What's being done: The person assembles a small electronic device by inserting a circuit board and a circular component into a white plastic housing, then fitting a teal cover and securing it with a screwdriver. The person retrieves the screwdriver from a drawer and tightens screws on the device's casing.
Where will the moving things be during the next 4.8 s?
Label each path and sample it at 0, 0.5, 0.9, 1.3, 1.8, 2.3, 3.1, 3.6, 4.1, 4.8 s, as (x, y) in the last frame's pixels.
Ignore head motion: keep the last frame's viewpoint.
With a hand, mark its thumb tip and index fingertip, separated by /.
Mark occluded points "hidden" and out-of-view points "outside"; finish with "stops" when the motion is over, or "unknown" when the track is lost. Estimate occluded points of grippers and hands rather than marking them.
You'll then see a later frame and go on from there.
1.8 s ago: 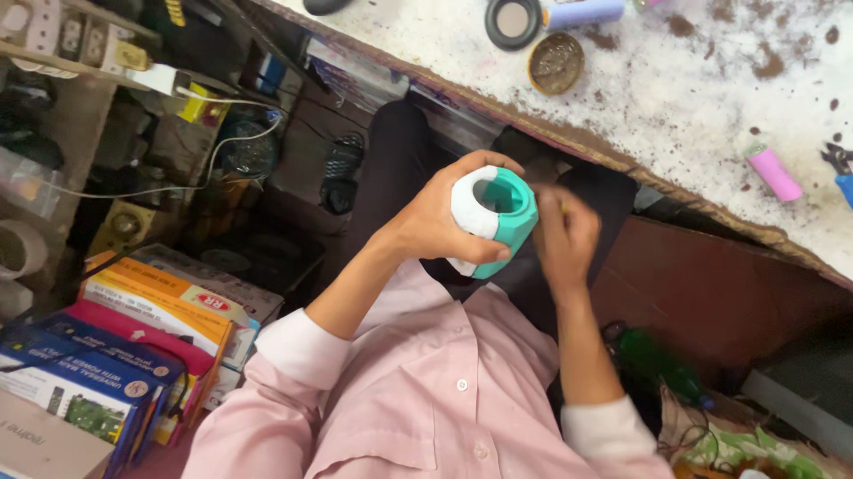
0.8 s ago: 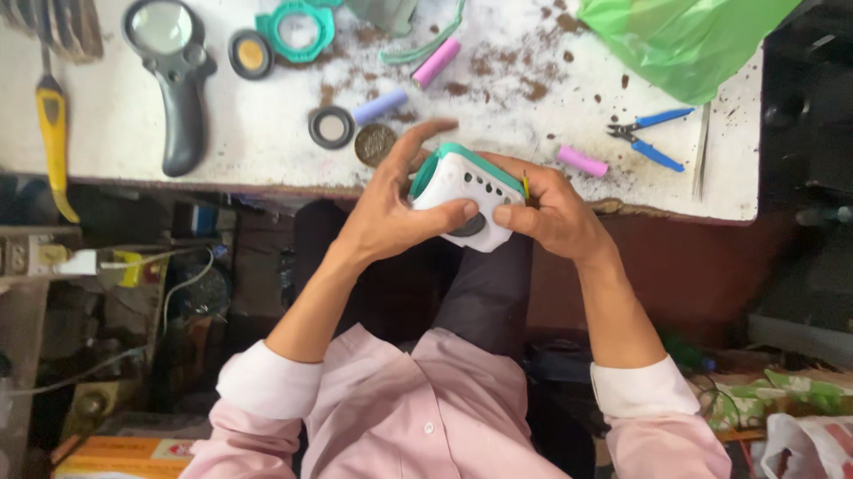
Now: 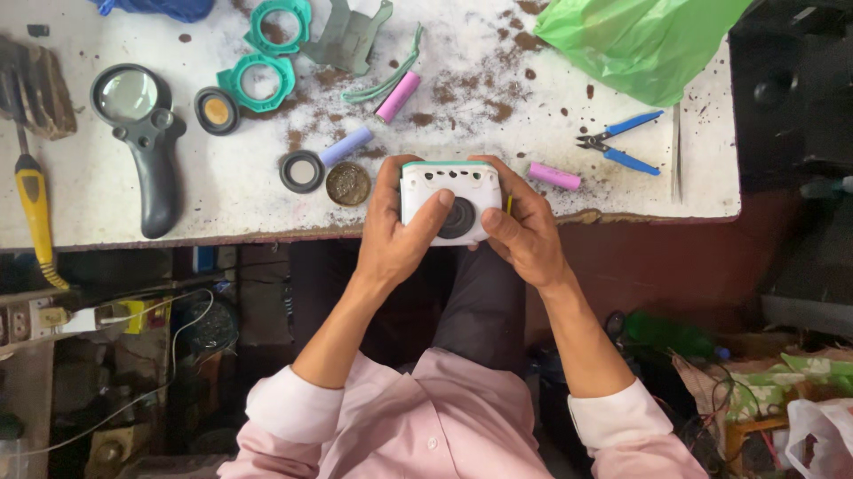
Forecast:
white and teal speaker housing: (450, 202) (449, 195) (435, 231) (430, 264) (442, 261) (444, 263) (443, 250) (450, 241) (445, 246) (452, 251)
small yellow screwdriver: (509, 205) (507, 195) (573, 188) (534, 224) (494, 242) (465, 236) (464, 213) (463, 214) (462, 216) (465, 222)
left hand: (449, 197)/(429, 170) (462, 186)/(436, 160) (446, 221)/(415, 201) (427, 254)/(409, 241) (447, 254)/(419, 239) (447, 251)/(421, 239) (446, 234)/(426, 228) (449, 221)/(428, 219) (449, 232)/(427, 223) (455, 238)/(429, 228)
right hand: (489, 213)/(474, 162) (484, 200)/(470, 154) (570, 213)/(562, 169) (541, 226)/(564, 196) (497, 243)/(511, 229) (469, 244)/(476, 231) (470, 211)/(477, 208) (471, 206)/(487, 205) (471, 217)/(481, 228) (483, 222)/(495, 223)

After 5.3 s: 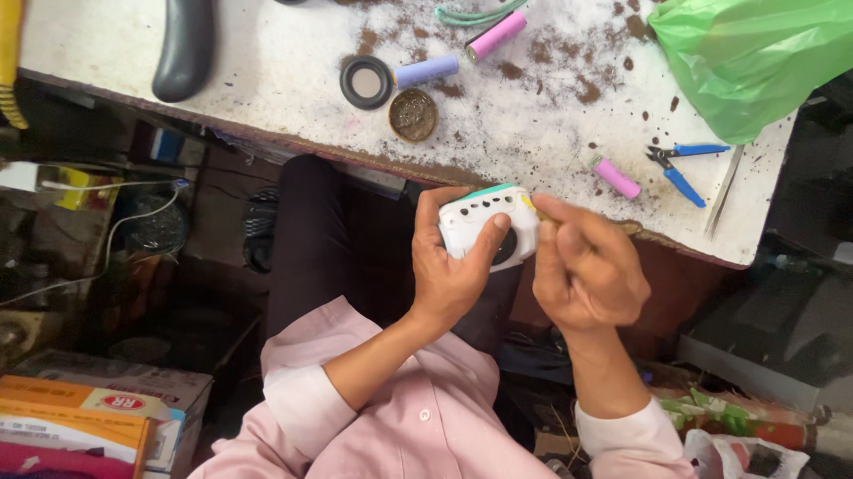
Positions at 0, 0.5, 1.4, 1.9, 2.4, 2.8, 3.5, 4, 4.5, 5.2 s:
white and teal speaker housing: (488, 228) (498, 225) (503, 255) (494, 260) (504, 269) (510, 210) (504, 204) (509, 202) stops
small yellow screwdriver: (530, 204) (567, 237) hidden hidden (557, 269) (601, 204) (517, 185) (532, 189) (542, 181) (531, 176)
left hand: (504, 221)/(471, 197) (513, 232)/(466, 197) (518, 279)/(474, 217) (511, 288)/(469, 226) (521, 321)/(523, 201) (531, 214)/(511, 147) (521, 211)/(506, 144) (527, 206)/(509, 141) (531, 198)/(511, 138) (528, 199)/(509, 141)
right hand: (549, 223)/(564, 230) (563, 269)/(607, 267) (541, 305)/(527, 195) (540, 307)/(517, 208) (537, 321)/(513, 222) (557, 200)/(590, 147) (549, 216)/(561, 207) (541, 202)/(570, 206) (548, 192)/(578, 196) (543, 184)/(568, 193)

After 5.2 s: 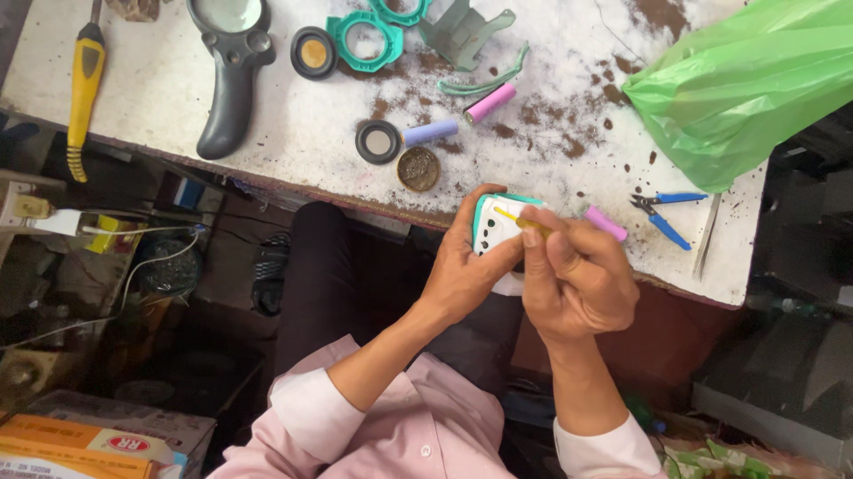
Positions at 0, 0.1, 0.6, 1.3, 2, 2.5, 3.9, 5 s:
white and teal speaker housing: (508, 239) (512, 241) (508, 239) (509, 240) (510, 240) (509, 238) (499, 245) (511, 260)
small yellow screwdriver: (522, 222) (522, 225) (523, 223) (518, 223) (521, 222) (516, 219) (551, 259) (574, 262)
left hand: (523, 243)/(505, 191) (525, 244)/(505, 192) (524, 241)/(504, 190) (524, 241)/(504, 190) (527, 241)/(506, 191) (523, 237)/(502, 191) (515, 244)/(494, 188) (531, 311)/(509, 209)
right hand: (534, 229)/(555, 237) (531, 226)/(556, 239) (531, 236)/(554, 240) (536, 228)/(556, 235) (530, 230)/(554, 239) (532, 226)/(552, 235) (556, 272)/(608, 284) (538, 288)/(533, 217)

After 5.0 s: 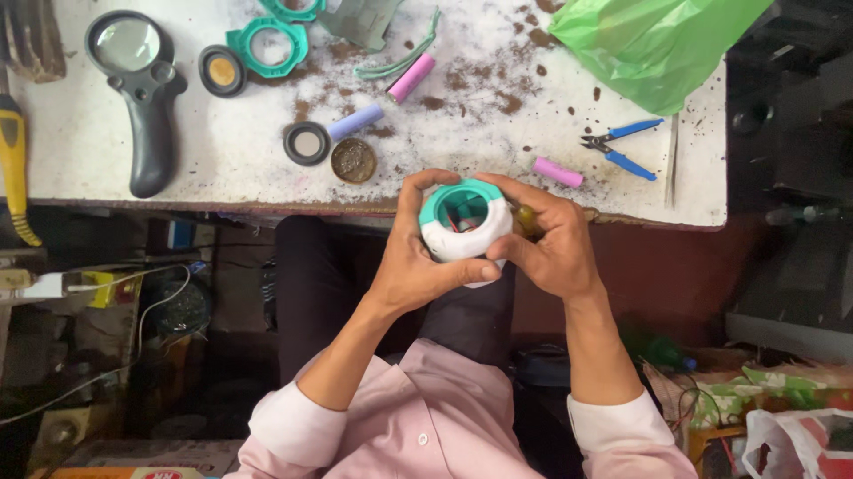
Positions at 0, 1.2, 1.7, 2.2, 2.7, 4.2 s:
white and teal speaker housing: (465, 229) (441, 194) (443, 188) (441, 191) (443, 191) (449, 186)
small yellow screwdriver: (526, 217) (600, 134) (576, 96) (547, 219) (572, 186) (520, 200)
left hand: (493, 275)/(456, 178) (442, 183)/(418, 149) (438, 175)/(422, 144) (438, 180)/(418, 146) (444, 182)/(424, 146) (454, 167)/(433, 142)
right hand: (492, 250)/(481, 180) (574, 126)/(576, 115) (550, 96)/(557, 100) (503, 207)/(505, 195) (540, 192)/(545, 155) (510, 209)/(541, 200)

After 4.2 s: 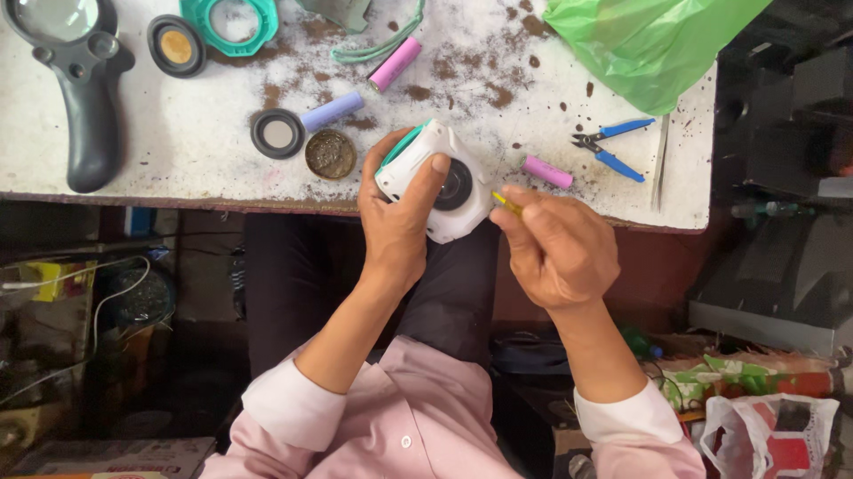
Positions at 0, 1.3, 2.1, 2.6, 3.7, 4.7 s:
small yellow screwdriver: (509, 204) (537, 235) (512, 220) (511, 220) (513, 209) (514, 201)
left hand: (439, 162)/(416, 133) (432, 185)/(409, 139) (439, 182)/(415, 138) (441, 181)/(415, 137) (448, 174)/(419, 135) (443, 168)/(416, 132)
right hand: (498, 211)/(533, 206) (544, 244)/(565, 221) (520, 232)/(533, 221) (508, 229)/(530, 222) (509, 211)/(535, 217) (518, 212)/(540, 207)

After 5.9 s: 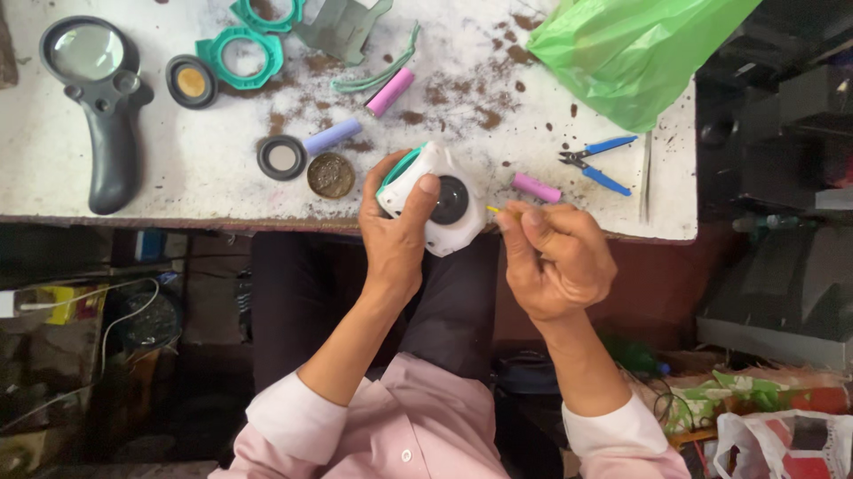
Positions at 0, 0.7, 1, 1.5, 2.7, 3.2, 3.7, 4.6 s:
white and teal speaker housing: (432, 198) (435, 199) (434, 199) (433, 198) (428, 199) (435, 208) (440, 209) (449, 209)
small yellow screwdriver: (501, 212) (510, 213) (513, 216) (512, 216) (512, 223) (571, 118) (552, 119) (509, 162)
left hand: (429, 181)/(411, 154) (433, 183)/(413, 154) (434, 186)/(414, 156) (436, 186)/(414, 156) (427, 190)/(401, 154) (443, 217)/(411, 171) (453, 232)/(425, 157) (464, 247)/(434, 159)
right hand: (503, 209)/(525, 219) (516, 215)/(532, 227) (507, 222)/(532, 225) (519, 223)/(533, 234) (517, 229)/(551, 233) (543, 110)/(548, 109) (517, 114)/(517, 121) (467, 180)/(466, 163)

